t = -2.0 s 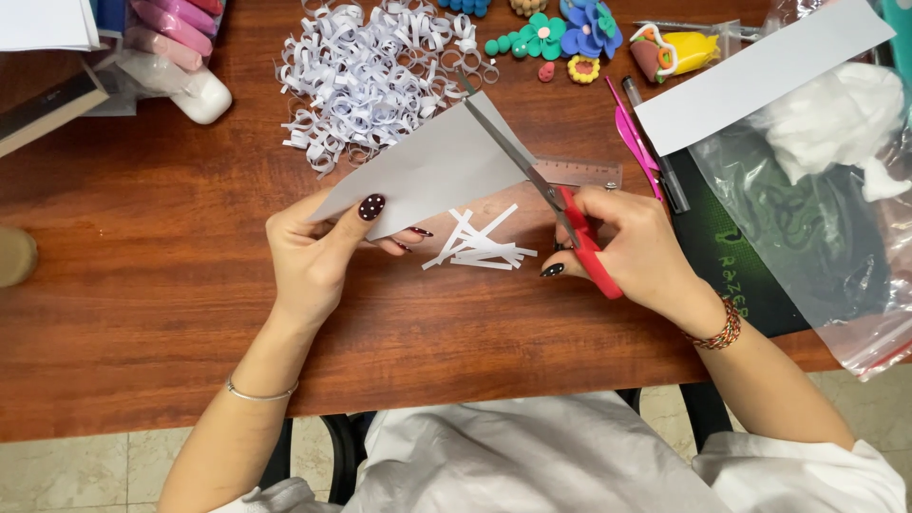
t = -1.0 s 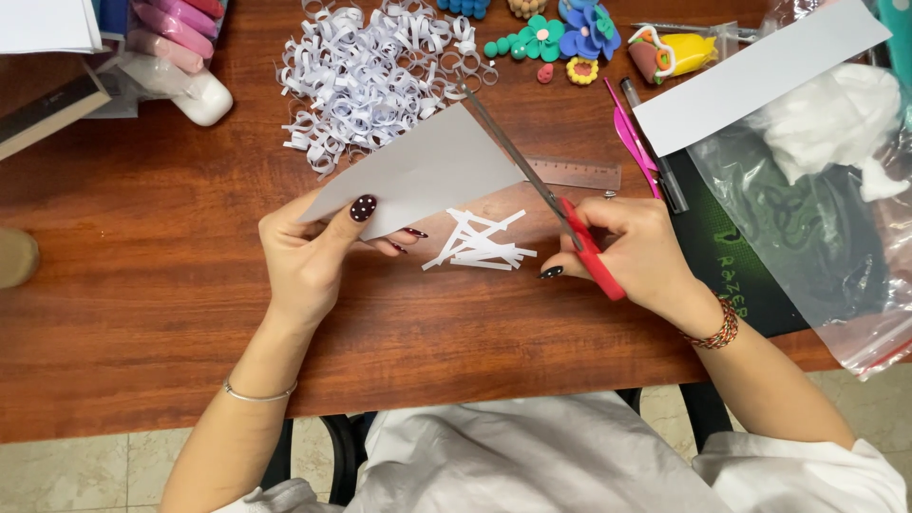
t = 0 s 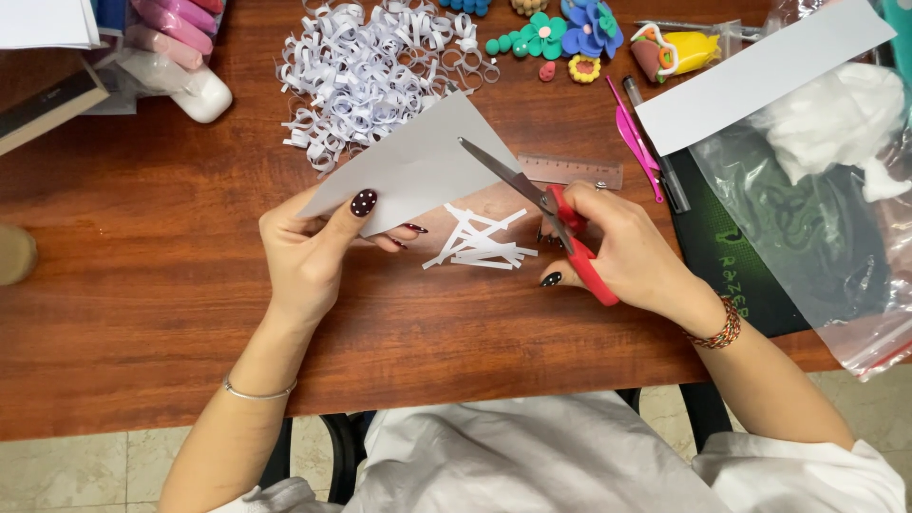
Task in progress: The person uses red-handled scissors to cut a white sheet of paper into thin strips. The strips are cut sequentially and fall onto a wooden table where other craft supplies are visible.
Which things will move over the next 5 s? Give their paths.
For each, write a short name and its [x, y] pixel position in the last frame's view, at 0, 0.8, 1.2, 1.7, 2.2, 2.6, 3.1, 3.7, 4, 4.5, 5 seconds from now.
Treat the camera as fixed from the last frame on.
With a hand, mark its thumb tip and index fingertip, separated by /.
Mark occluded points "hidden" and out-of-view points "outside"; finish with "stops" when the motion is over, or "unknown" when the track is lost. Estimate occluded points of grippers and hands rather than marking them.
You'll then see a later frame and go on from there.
white paper sheet: [416, 165] [424, 169] [427, 171] [432, 173] [430, 170] [390, 154] [407, 168] [409, 170] [409, 169] [423, 174] [426, 175]
left hand: [368, 199]/[385, 206] [375, 201]/[392, 208] [375, 204]/[391, 210] [379, 205]/[395, 212] [372, 206]/[389, 212] [347, 192]/[368, 197] [369, 199]/[386, 206] [369, 199]/[389, 209] [370, 200]/[390, 207] [378, 204]/[394, 210] [381, 206]/[397, 212]
right hand: [529, 280]/[562, 228] [535, 274]/[562, 239] [535, 269]/[564, 241] [539, 253]/[569, 242] [542, 251]/[573, 246] [531, 283]/[558, 240] [532, 288]/[563, 236] [531, 272]/[569, 243] [534, 265]/[568, 244] [537, 259]/[570, 242] [542, 254]/[576, 244]

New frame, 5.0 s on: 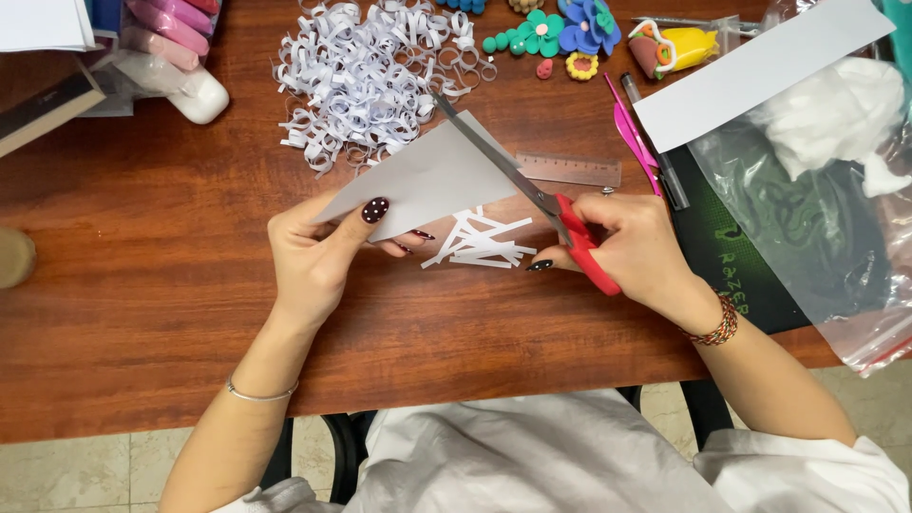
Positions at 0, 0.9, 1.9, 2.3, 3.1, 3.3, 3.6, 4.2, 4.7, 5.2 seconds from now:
white paper sheet: [423, 174] [408, 170] [411, 177] [408, 177] [388, 166] [397, 172] [401, 174] [406, 179] [405, 179] [416, 188]
left hand: [378, 206]/[394, 212] [370, 198]/[391, 208] [370, 204]/[386, 210] [368, 203]/[383, 209] [357, 194]/[378, 204] [364, 197]/[382, 207] [368, 200]/[387, 206] [370, 204]/[390, 212] [368, 204]/[388, 213] [380, 211]/[398, 214]
right hand: [540, 253]/[574, 243] [527, 284]/[558, 231] [536, 261]/[571, 243] [546, 254]/[576, 250] [528, 286]/[558, 233] [528, 289]/[556, 235] [528, 289]/[556, 236] [526, 285]/[559, 240] [529, 268]/[566, 249] [532, 263]/[568, 247]

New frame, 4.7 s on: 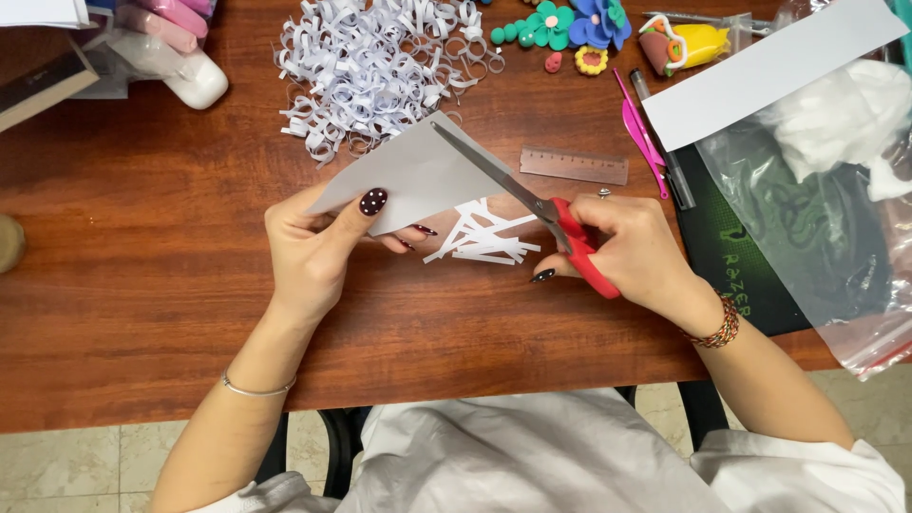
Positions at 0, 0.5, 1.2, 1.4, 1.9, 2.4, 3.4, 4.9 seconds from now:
white paper sheet: [412, 172] [423, 182] [391, 165] [399, 170] [409, 176] [421, 185] [406, 180] [408, 183]
left hand: [373, 197]/[393, 207] [385, 205]/[403, 208] [364, 190]/[385, 197] [371, 193]/[389, 201] [380, 199]/[399, 208] [391, 203]/[407, 208] [375, 200]/[394, 203] [385, 201]/[405, 214]
right hand: [534, 266]/[571, 247] [537, 261]/[574, 246] [529, 282]/[562, 233] [528, 284]/[559, 234] [530, 276]/[566, 242] stops

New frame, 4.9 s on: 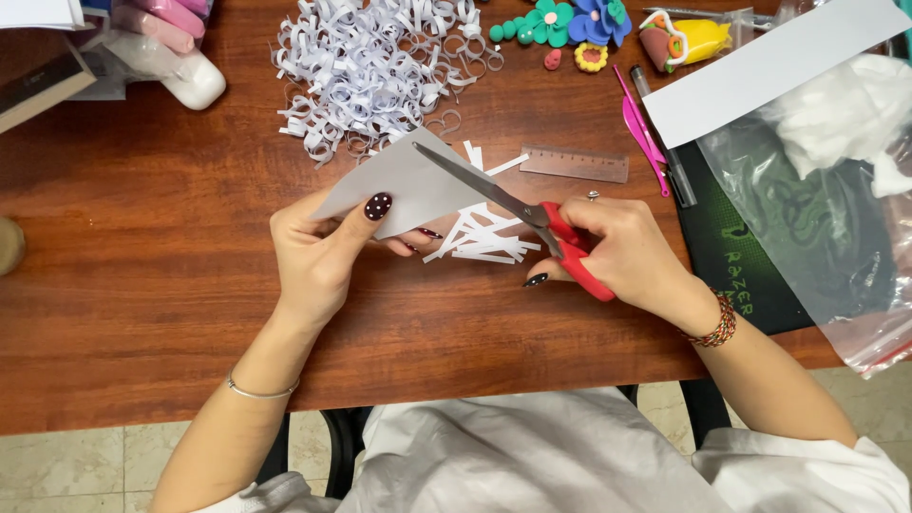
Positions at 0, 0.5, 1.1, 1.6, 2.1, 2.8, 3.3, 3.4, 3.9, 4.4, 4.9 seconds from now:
white paper sheet: [406, 182] [418, 194] [415, 195] [382, 177] [394, 179] [403, 188] [413, 195] [413, 194] [411, 192] [395, 189] [399, 186]
left hand: [382, 201]/[403, 214] [398, 208]/[413, 212] [395, 208]/[411, 213] [364, 195]/[386, 205] [372, 195]/[392, 207] [385, 203]/[405, 212] [396, 208]/[412, 215] [396, 209]/[412, 215] [393, 208]/[409, 213] [380, 201]/[401, 211] [375, 199]/[392, 208]
right hand: [529, 273]/[567, 249] [531, 264]/[568, 248] [532, 264]/[572, 253] [525, 285]/[555, 234] [526, 290]/[551, 239] [525, 274]/[558, 248] [530, 273]/[561, 252] [529, 270]/[563, 251] [530, 267]/[569, 253] [529, 275]/[555, 239] [526, 295]/[549, 238]

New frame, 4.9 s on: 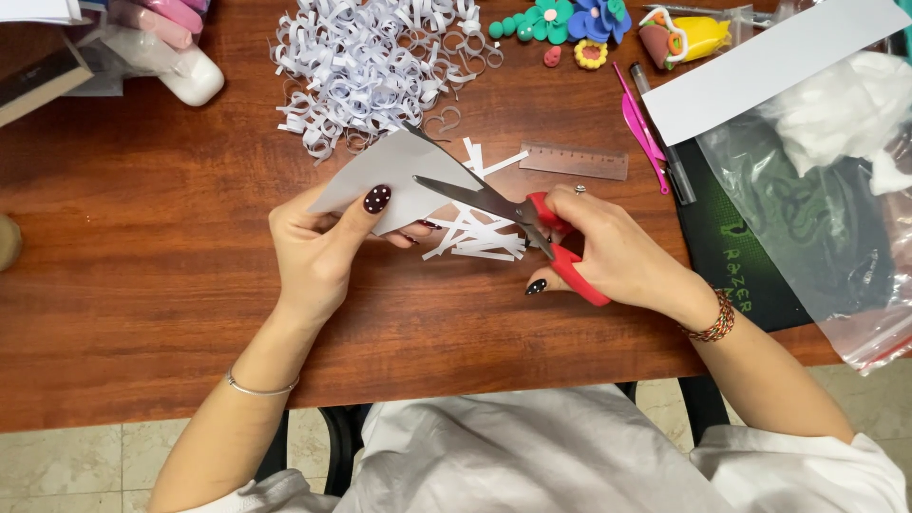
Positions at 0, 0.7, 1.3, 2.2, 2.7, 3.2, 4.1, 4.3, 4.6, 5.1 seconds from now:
white paper sheet: [399, 182] [406, 186] [404, 192] [416, 199] [384, 182] [399, 189] [398, 193] [398, 194] [413, 201] [411, 200]
left hand: [375, 195]/[392, 204] [391, 200]/[410, 211] [389, 203]/[411, 213] [401, 212]/[419, 215] [374, 195]/[394, 202] [390, 200]/[407, 205] [387, 205]/[407, 215] [389, 206]/[409, 215] [405, 210]/[420, 213] [406, 212]/[420, 210]
right hand: [525, 291]/[549, 235] [523, 284]/[551, 241] [528, 264]/[565, 248] [529, 265]/[569, 253] [525, 289]/[550, 235] [522, 292]/[545, 239] [527, 266]/[565, 249] stops

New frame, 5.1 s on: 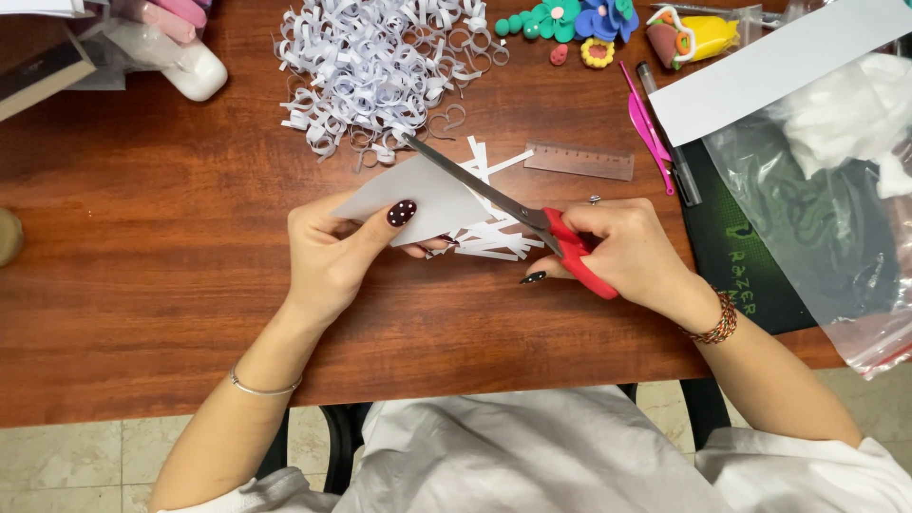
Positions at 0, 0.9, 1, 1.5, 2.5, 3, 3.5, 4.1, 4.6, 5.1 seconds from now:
white paper sheet: [416, 198] [404, 190] [403, 191] [403, 192] [428, 207] [430, 201] [381, 178] [407, 189] [407, 194] [422, 201]
left hand: [411, 210]/[425, 209] [395, 202]/[414, 210] [396, 202]/[415, 211] [399, 204]/[418, 213] [423, 214]/[437, 217] [426, 216]/[439, 219] [383, 194]/[402, 197] [407, 202]/[422, 208] [409, 204]/[424, 204] [420, 212]/[434, 217]
right hand: [530, 264]/[569, 253] [522, 294]/[545, 240] [523, 293]/[545, 241] [524, 271]/[564, 249] [520, 268]/[560, 246] [530, 264]/[566, 251] [525, 289]/[551, 235] [524, 294]/[546, 240] [524, 283]/[557, 247] [523, 271]/[564, 249]

